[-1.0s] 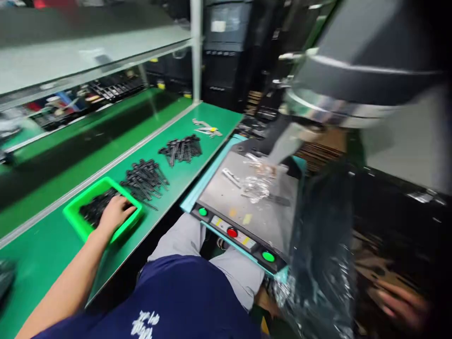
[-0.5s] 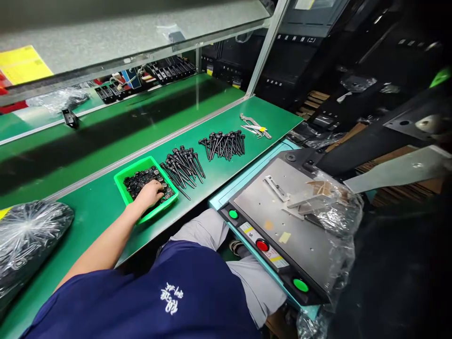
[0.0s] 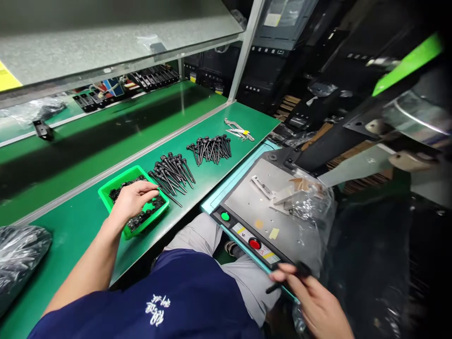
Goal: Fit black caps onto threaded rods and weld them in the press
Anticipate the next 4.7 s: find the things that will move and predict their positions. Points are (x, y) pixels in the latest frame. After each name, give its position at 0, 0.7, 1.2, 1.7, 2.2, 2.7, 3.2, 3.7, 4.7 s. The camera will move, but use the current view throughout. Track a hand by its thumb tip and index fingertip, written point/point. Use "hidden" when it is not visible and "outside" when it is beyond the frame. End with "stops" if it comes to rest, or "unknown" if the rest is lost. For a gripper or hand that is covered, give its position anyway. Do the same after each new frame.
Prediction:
black threaded rod: hidden (257, 232) (263, 243) (262, 231) (292, 209) (306, 191) stops
black round cap: (156, 191) (256, 218) (267, 221) (272, 214) (312, 202) (323, 182) (324, 182) (322, 184) (319, 182)
clear plastic film: (309, 200) (309, 200) (309, 200) (319, 195) (312, 188) (310, 182) (311, 178) (309, 180) (324, 192)
left hand: (161, 193)/(161, 190) (254, 218)/(253, 214) (266, 221)/(263, 222) (309, 185)/(295, 178) (302, 171)/(294, 165) (304, 167)/(297, 154) (299, 165)/(292, 154) (297, 167)/(291, 156) (250, 180)/(243, 170)

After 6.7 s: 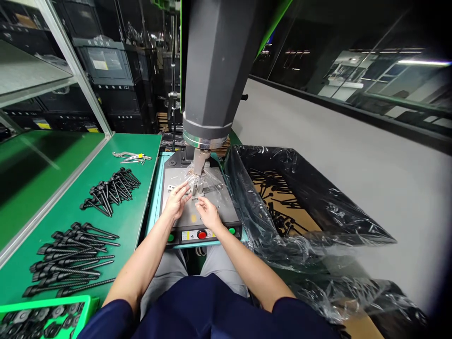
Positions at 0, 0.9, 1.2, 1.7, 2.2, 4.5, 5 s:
black threaded rod: hidden (197, 184) (192, 218) (170, 217) (107, 195) hidden hidden
black round cap: hidden (200, 174) (199, 203) (171, 205) hidden hidden hidden
left hand: (186, 187)/(186, 184) (184, 176)/(184, 172) (182, 188)/(180, 185) (172, 228)/(171, 227) (118, 195)/(117, 197) unknown
right hand: (197, 205)/(196, 198) (201, 176)/(200, 173) (200, 204)/(196, 202) (176, 206)/(175, 202) (185, 228)/(184, 226) unknown

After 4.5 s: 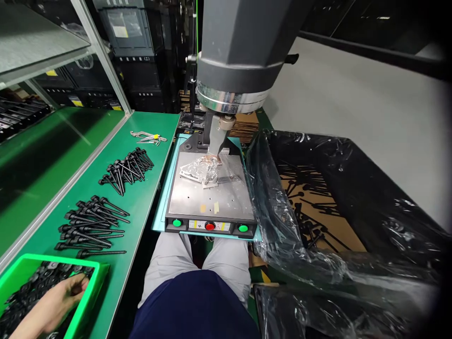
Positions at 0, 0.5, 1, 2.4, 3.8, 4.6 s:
black threaded rod: hidden hidden outside (225, 211) (210, 167) (211, 170)
black round cap: hidden hidden (200, 202) (222, 193) (214, 157) (215, 160)

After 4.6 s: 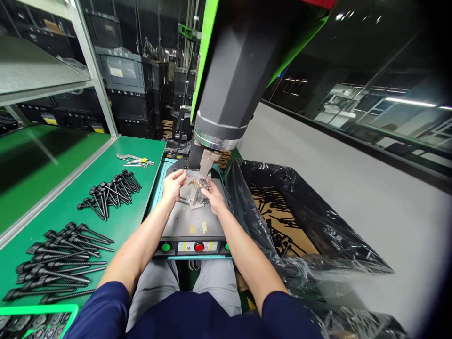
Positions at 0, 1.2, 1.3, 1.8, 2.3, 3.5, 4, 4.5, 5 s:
left hand: (188, 173)/(184, 171) (182, 188)/(180, 185) (182, 189)/(179, 187) (178, 192)/(176, 188) unknown
right hand: (201, 188)/(204, 180) (215, 190)/(211, 193) (214, 191)/(211, 195) (214, 190)/(212, 195) (219, 231)/(219, 229) (230, 246)/(238, 233) (234, 241)/(238, 234) (199, 219)/(197, 213) (202, 186)/(203, 179)

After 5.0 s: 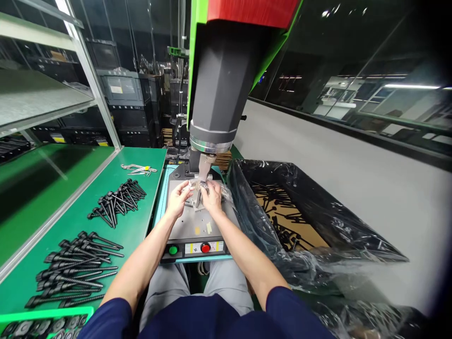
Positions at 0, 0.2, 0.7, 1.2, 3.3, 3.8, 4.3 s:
black threaded rod: (201, 193) (201, 193) (205, 195) (200, 226) hidden hidden hidden
black round cap: (203, 185) (203, 183) (208, 189) (204, 207) hidden hidden hidden
black round cap: hidden hidden hidden hidden hidden outside (163, 237)
left hand: (190, 188)/(189, 182) (190, 185)/(189, 180) (188, 189)/(187, 186) (185, 219)/(182, 214) outside outside (161, 237)/(158, 237)
right hand: (204, 189)/(205, 182) (203, 184)/(201, 182) (208, 191)/(208, 188) (207, 205)/(204, 205) unknown

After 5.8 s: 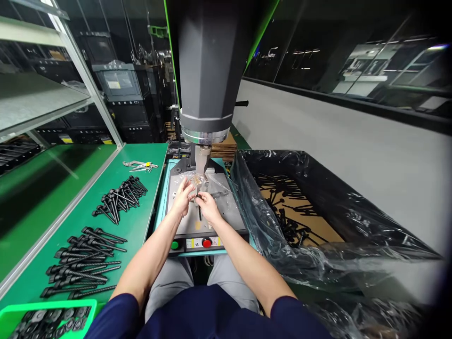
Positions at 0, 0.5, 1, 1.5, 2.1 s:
black threaded rod: (199, 209) (203, 188) stops
black round cap: (198, 195) (205, 179) stops
left hand: (193, 185)/(188, 178) (195, 181)/(192, 175) (193, 178)/(191, 172) (187, 188)/(186, 183) (188, 195)/(185, 190)
right hand: (196, 198)/(197, 194) (203, 182)/(203, 177) (200, 176)/(199, 176) (207, 182)/(206, 177) (211, 185)/(211, 191)

